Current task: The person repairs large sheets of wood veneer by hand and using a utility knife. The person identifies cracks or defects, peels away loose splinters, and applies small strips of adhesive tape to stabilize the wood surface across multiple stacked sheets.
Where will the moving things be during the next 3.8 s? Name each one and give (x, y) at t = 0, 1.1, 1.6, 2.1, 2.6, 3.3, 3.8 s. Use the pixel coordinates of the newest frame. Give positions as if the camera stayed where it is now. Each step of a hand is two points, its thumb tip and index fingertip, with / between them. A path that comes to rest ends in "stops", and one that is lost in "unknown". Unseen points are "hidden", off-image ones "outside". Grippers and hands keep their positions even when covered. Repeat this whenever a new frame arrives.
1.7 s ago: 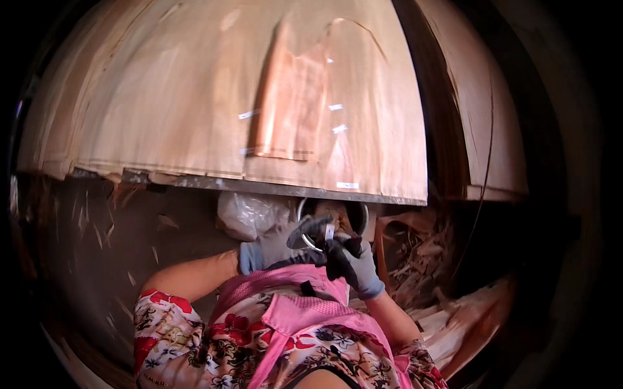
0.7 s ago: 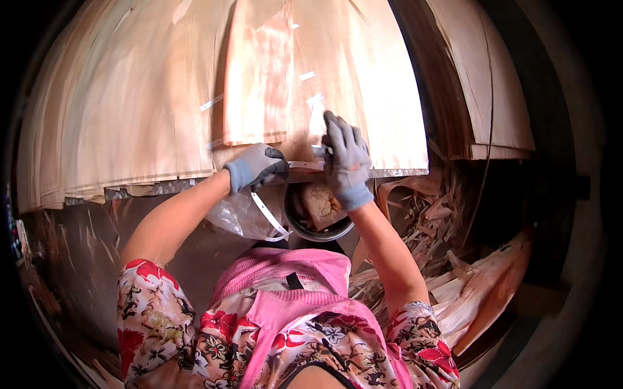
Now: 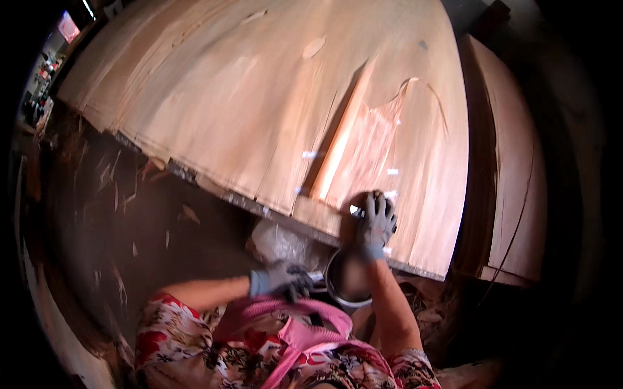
long white tape strip: (317, 284) hidden (216, 271) hidden hidden (399, 296) (462, 257)
black utility knife: hidden hidden hidden hidden (389, 350) (420, 345) (470, 289)
left hand: (305, 275)/(312, 280) (233, 310)/(225, 314) (234, 314)/(235, 303) (251, 322)/(263, 297) (293, 354)/(307, 328) (373, 332)/(373, 314) (459, 275)/(457, 264)
right hand: (369, 216)/(370, 195) (367, 217)/(376, 200) (368, 218)/(372, 201) (408, 277)/(416, 266) (387, 353)/(393, 341) (423, 342)/(424, 337) (472, 288)/(471, 281)

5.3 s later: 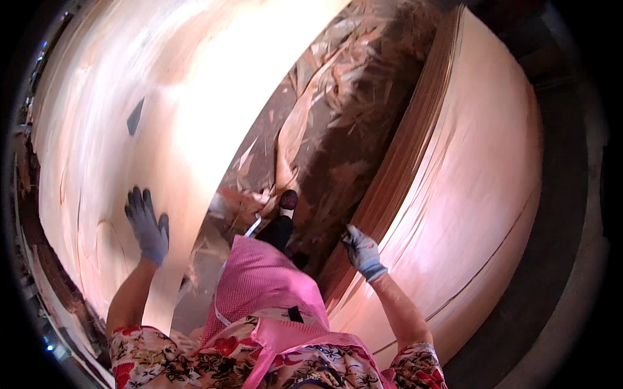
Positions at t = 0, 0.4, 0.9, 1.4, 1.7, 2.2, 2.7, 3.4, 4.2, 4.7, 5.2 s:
black utility knife: hidden hidden outside (285, 2) outside outside outside (133, 124) (131, 163) hidden hidden
left hand: (161, 213)/(144, 188) (164, 216)/(149, 192) (188, 176)/(158, 158) (188, 165)/(158, 155) (190, 178)/(161, 158) (198, 120)/(173, 118) (196, 118)/(171, 117) (316, 215)/(309, 221) (302, 188)/(303, 189) (234, 188)/(231, 196) (263, 178)/(262, 182)
right hand: (349, 243)/(347, 226) (351, 152)/(348, 136) (282, 5)/outside (288, 10)/outside (285, 9)/outside outside outside (123, 126)/(114, 141) (131, 170)/(122, 174) (130, 141)/(113, 143) (128, 153)/(112, 153)

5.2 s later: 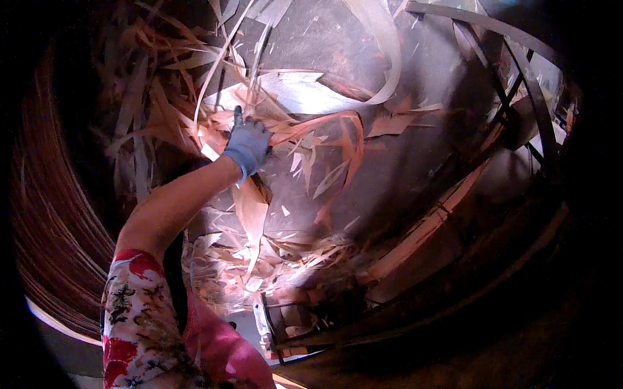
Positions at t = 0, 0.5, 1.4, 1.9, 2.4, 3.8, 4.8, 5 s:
black utility knife: hidden hidden outside outside (425, 370) (460, 355) (398, 366) (432, 381)
long curled pale veneer strip: (321, 99) (303, 87) hidden outside (477, 361) (511, 344) (489, 349) (495, 351)
left hand: (266, 156)/(266, 138) (322, 130)/(320, 127) unknown
right hand: (473, 359)/(493, 345) (477, 358)/(497, 344) outside outside (417, 362)/(413, 357) (448, 348)/(468, 337) (391, 358)/(399, 352) (425, 369)/(437, 371)

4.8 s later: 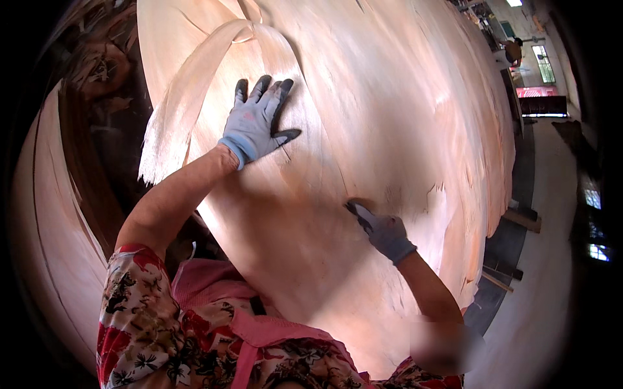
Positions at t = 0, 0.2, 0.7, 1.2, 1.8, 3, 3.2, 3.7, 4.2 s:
black utility knife: (358, 214) (363, 172) (298, 113) (334, 147) (363, 235) (384, 202) stops
long curled pale veneer strip: (286, 88) (288, 81) (281, 71) (287, 85) (302, 108) (297, 93) (296, 88) (207, 98) (150, 184)
left hand: (295, 131)/(288, 80) (298, 131)/(289, 77) (298, 132)/(288, 78) (296, 128)/(294, 88) (298, 129)/(299, 88) (294, 128)/(296, 74) (281, 121)/(290, 99) (186, 60)/(185, 67) (122, 217)/(120, 212)
right hand: (364, 222)/(351, 204) (361, 180)/(349, 160) (313, 118)/(288, 106) (353, 159)/(331, 139) (359, 232)/(371, 207) (322, 153)/(327, 139) (315, 152)/(313, 141) (316, 141)/(312, 129) (312, 130)/(311, 121)

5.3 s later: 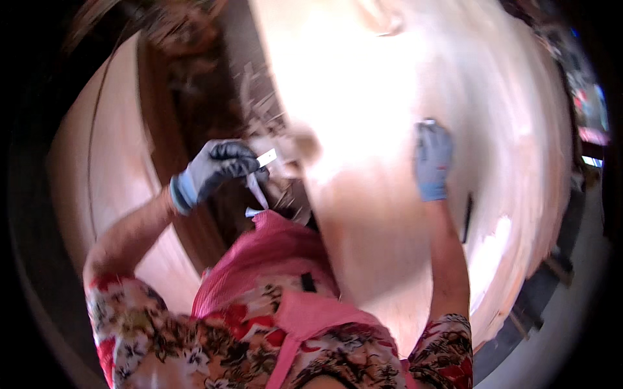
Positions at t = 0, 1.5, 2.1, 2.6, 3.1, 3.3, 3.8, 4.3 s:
long white tape strip: (255, 185) (313, 139) (417, 196) (376, 196) (388, 194) (397, 194) (306, 155) (239, 144)
left hand: (251, 169)/(257, 167) (359, 96)/(353, 93) (428, 210)/(423, 213) (416, 196)/(404, 215) (408, 201)/(403, 210) (408, 206)/(400, 204) (322, 115)/(330, 114) (211, 113)/(212, 112)
right hand: (421, 140)/(420, 125) (405, 137)/(398, 121) (453, 225)/(473, 210) (421, 224)/(430, 200) (422, 224)/(429, 200) (421, 224)/(427, 202) (421, 225)/(428, 202) (429, 224)/(433, 203)

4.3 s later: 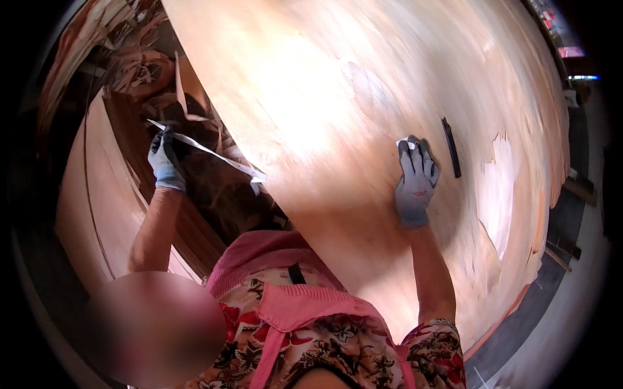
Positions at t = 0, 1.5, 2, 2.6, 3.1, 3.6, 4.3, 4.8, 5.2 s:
long white tape strip: (205, 150) (414, 304) (415, 330) (194, 140) hidden hidden hidden hidden hidden
black utility knife: (452, 148) (452, 148) (452, 148) (452, 148) (457, 145) (402, 273) (395, 339) (454, 323) (449, 320)
left hand: (170, 129)/(171, 129) (368, 294)/(398, 272) (397, 342)/(396, 318) (98, 80)/(115, 51) (197, 198)/(204, 192) (245, 195)/(257, 189) (409, 259)/(433, 243) (399, 248)/(427, 234) (398, 231)/(421, 216)
right hand: (408, 167)/(403, 143) (421, 311)/(428, 305) (424, 341)/(431, 326) (456, 178)/(465, 172) (463, 157)/(460, 155) (399, 269)/(390, 256) (394, 336)/(405, 329) (448, 318)/(459, 318) (443, 318)/(454, 317)

